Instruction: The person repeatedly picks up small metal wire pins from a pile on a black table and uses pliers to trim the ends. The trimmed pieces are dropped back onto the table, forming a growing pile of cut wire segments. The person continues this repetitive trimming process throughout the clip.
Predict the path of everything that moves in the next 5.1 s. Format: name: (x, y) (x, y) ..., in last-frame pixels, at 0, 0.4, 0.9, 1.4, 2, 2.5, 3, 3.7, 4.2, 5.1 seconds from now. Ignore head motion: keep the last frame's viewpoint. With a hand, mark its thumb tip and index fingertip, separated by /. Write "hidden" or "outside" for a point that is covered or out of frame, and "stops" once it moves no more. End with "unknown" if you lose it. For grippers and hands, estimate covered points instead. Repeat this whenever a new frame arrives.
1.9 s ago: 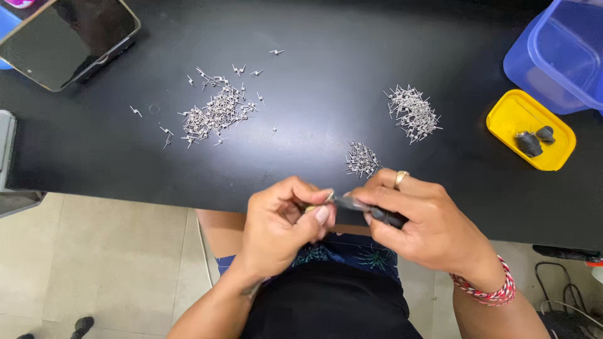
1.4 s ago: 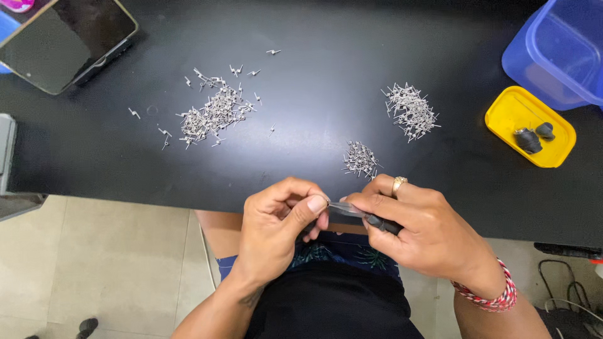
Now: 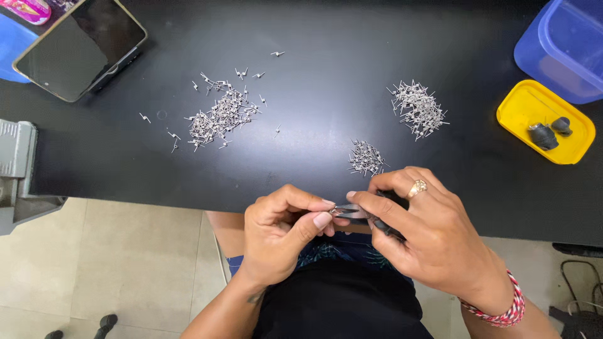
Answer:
black-handled pliers: (373, 217) (375, 230) (412, 172) (440, 165) (411, 193) (384, 200) (386, 202) (381, 214) (379, 220) (395, 210)
black-handled pin tool with brass collar: hidden hidden (202, 164) (313, 199) (331, 210) (324, 218) (322, 193) (316, 210) (321, 224) (315, 219)
small coiled wire pin: (334, 211) (315, 237) hidden hidden hidden hidden hidden hidden hidden hidden
small coiled wire pin: hidden hidden hidden (396, 172) (368, 198) (342, 182) (342, 180) (338, 200) (339, 203) (327, 193)
left hand: (327, 214)/(327, 210) (312, 232)/(310, 230) (187, 129)/(195, 141) (338, 197)/(344, 187) (361, 203)/(362, 194) (336, 189)/(340, 182) (343, 195)/(346, 178) (334, 211)/(325, 210) (333, 200)/(335, 205) (324, 197)/(324, 195)
right hand: (371, 213)/(354, 196) (376, 227)/(357, 208) (410, 173)/(401, 166) (400, 175)/(417, 164) (382, 200)/(389, 193) (385, 204)/(365, 185) (382, 207)/(370, 188) (379, 216)/(359, 205) (379, 224)/(358, 206) (395, 212)/(373, 194)

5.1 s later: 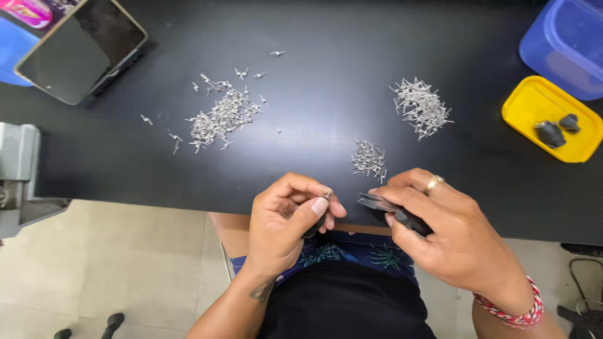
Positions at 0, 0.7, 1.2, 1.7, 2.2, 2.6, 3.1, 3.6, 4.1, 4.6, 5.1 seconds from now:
black-handled pliers: (397, 212) (369, 228) (425, 187) (394, 186) (412, 185) (441, 183) (413, 188) (385, 202) (383, 215) (386, 216) (391, 216)
black-handled pin tool with brass collar: (316, 221) (248, 190) (202, 168) (291, 188) (328, 202) (338, 210) (332, 204) (323, 220) (311, 204) (324, 216) (308, 212)
small coiled wire pin: (328, 195) (328, 222) hidden hidden hidden hidden hidden hidden hidden hidden hidden
small coiled wire pin: hidden hidden hidden hidden hidden (392, 194) (363, 195) (343, 186) (343, 197) (345, 200) (335, 200)
left hand: (325, 199)/(325, 198) (322, 223)/(321, 221) (228, 144)/(213, 140) (296, 194)/(300, 177) (339, 203)/(347, 192) (365, 207)/(372, 204) (355, 199)/(362, 194) (336, 190)/(343, 189) (336, 193)/(335, 200) (341, 212)/(338, 208) (334, 207)/(328, 174)
right hand: (397, 214)/(375, 195) (366, 224)/(349, 212) (417, 190)/(413, 180) (401, 182)/(391, 180) (419, 181)/(404, 177) (401, 192)/(418, 187) (384, 201)/(393, 190) (386, 204)/(366, 186) (385, 218)/(363, 201) (386, 216)/(365, 203) (388, 217)/(368, 198)

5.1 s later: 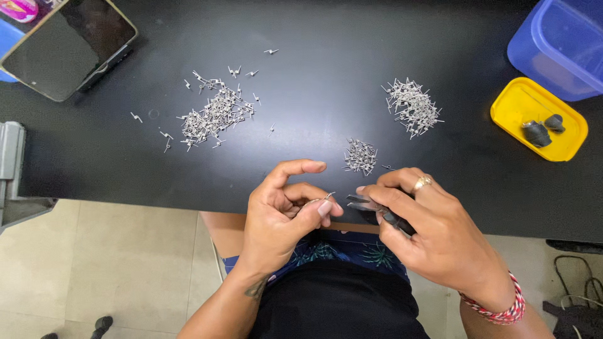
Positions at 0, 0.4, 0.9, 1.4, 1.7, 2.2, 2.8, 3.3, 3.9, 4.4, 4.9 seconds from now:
black-handled pliers: (384, 212) (371, 215) (419, 198) (390, 174) (402, 187) (379, 198) (363, 213) (367, 219) (371, 212) (368, 228) (365, 209)
black-handled pin tool with brass collar: (301, 208) (298, 213) (243, 199) (281, 170) (322, 207) (310, 212) (303, 216) (307, 240) (298, 209) (281, 224) (302, 225)
small coiled wire pin: hidden hidden hidden hidden (358, 194) (327, 179) (324, 195) (327, 205) (327, 200) (327, 218) (318, 199)
left hand: (328, 203)/(322, 170) (325, 208)/(327, 207) (280, 191)/(275, 192) (287, 174)/(287, 158) (350, 201)/(353, 198) (320, 185)/(326, 182) (315, 187)/(318, 198) (322, 215)/(309, 215) (324, 207)/(324, 200) (316, 219)/(314, 217) (308, 201)/(314, 200)
right hand: (381, 212)/(361, 194) (372, 208)/(352, 195) (411, 201)/(406, 188) (396, 171)/(383, 170) (368, 193)/(381, 190) (372, 200)/(353, 180) (363, 215)/(342, 202) (365, 219)/(345, 205) (370, 210)/(353, 193) (367, 225)/(346, 208) (365, 206)/(343, 191)

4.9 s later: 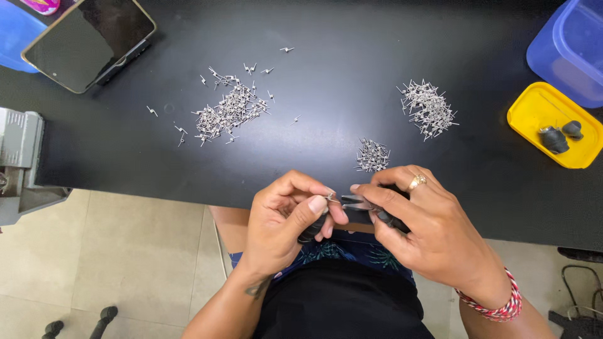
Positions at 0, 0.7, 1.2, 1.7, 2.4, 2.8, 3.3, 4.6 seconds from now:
black-handled pliers: (378, 210) (372, 221) (396, 169) (455, 192) (439, 179) (418, 174) (411, 190) (396, 202)
black-handled pin tool with brass collar: (315, 223) (320, 225) (225, 175) (304, 183) (331, 195) (330, 190) (343, 216) (327, 221)
small coiled wire pin: (331, 198) (332, 211) hidden hidden hidden hidden hidden hidden
small coiled wire pin: hidden hidden hidden hidden hidden hidden (374, 204) (348, 181)
left hand: (321, 200)/(327, 199) (328, 205)/(333, 204) (239, 160)/(218, 107) (307, 187)/(316, 169) (335, 203)/(349, 182) (336, 200)/(350, 176) (364, 213)/(364, 209) (339, 191)/(343, 187)
right hand: (378, 207)/(356, 191) (370, 223)/(355, 207) (406, 178)/(387, 166) (446, 185)/(441, 184) (438, 176)/(433, 171) (420, 172)/(413, 169) (382, 201)/(389, 196) (390, 207)/(370, 179)

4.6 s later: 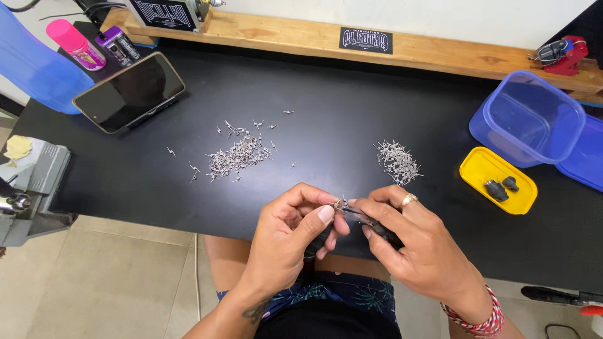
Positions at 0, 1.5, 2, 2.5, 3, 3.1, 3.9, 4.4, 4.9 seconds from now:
black-handled pliers: (374, 223) (373, 244) (381, 238) (370, 253) (401, 239) (416, 225) (414, 216) (398, 222) (420, 223)
black-handled pin tool with brass collar: (320, 235) (319, 261) (310, 235) (299, 241) (277, 234) (235, 212) (300, 215) (322, 229) (338, 234)
small coiled wire pin: (337, 203) (338, 229) (334, 221) (334, 241) hidden hidden hidden hidden hidden
left hand: (330, 210)/(333, 208) (336, 238)/(322, 236) (332, 227)/(330, 210) (329, 243)/(330, 241) (290, 236)/(281, 225) (261, 199)/(249, 189) (303, 222)/(312, 203) (336, 230)/(348, 218) (354, 231)/(367, 223)
right hand: (370, 228)/(354, 204) (371, 249)/(351, 228) (381, 242)/(362, 217) (372, 248)/(348, 233) (394, 245)/(388, 232) (406, 229)/(406, 222) (416, 219)/(407, 213) (399, 218)/(394, 219) (399, 218)/(405, 217)

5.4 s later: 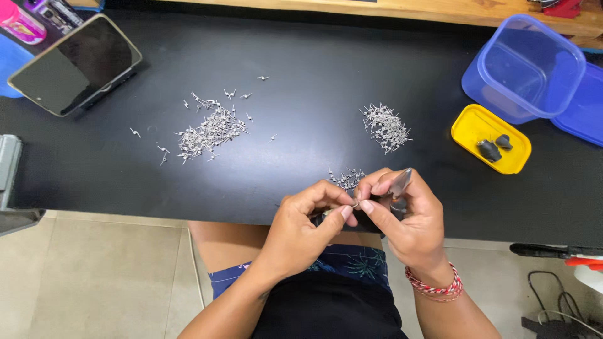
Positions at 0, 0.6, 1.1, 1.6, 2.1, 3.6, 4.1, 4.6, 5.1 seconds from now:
black-handled pliers: (399, 192) (364, 207) (355, 206) (355, 211) (356, 214) (415, 191) (404, 186) (392, 205) (354, 202)
black-handled pin tool with brass collar: (325, 214) (303, 216) (286, 209) (291, 222) (305, 227) (191, 179) (290, 198) (330, 220) (296, 220)
small coiled wire pin: (356, 204) (318, 186) (321, 190) (319, 195) (320, 201) hidden hidden hidden hidden
small coiled wire pin: hidden hidden hidden hidden hidden (377, 185) (385, 182) (354, 211) (312, 187)
left hand: (348, 209)/(351, 208) (312, 190)/(317, 188) (318, 193)/(315, 190) (316, 207)/(309, 202) (313, 204)/(316, 203) (207, 158)/(203, 153) (296, 202)/(305, 185) (349, 216)/(346, 200) (306, 192)/(311, 190)
right hand: (365, 202)/(379, 196) (363, 210)/(345, 191) (352, 208)/(335, 198) (355, 216)/(337, 199) (359, 217)/(335, 203) (405, 192)/(402, 185) (395, 186)/(393, 178) (359, 215)/(376, 210) (352, 206)/(337, 187)

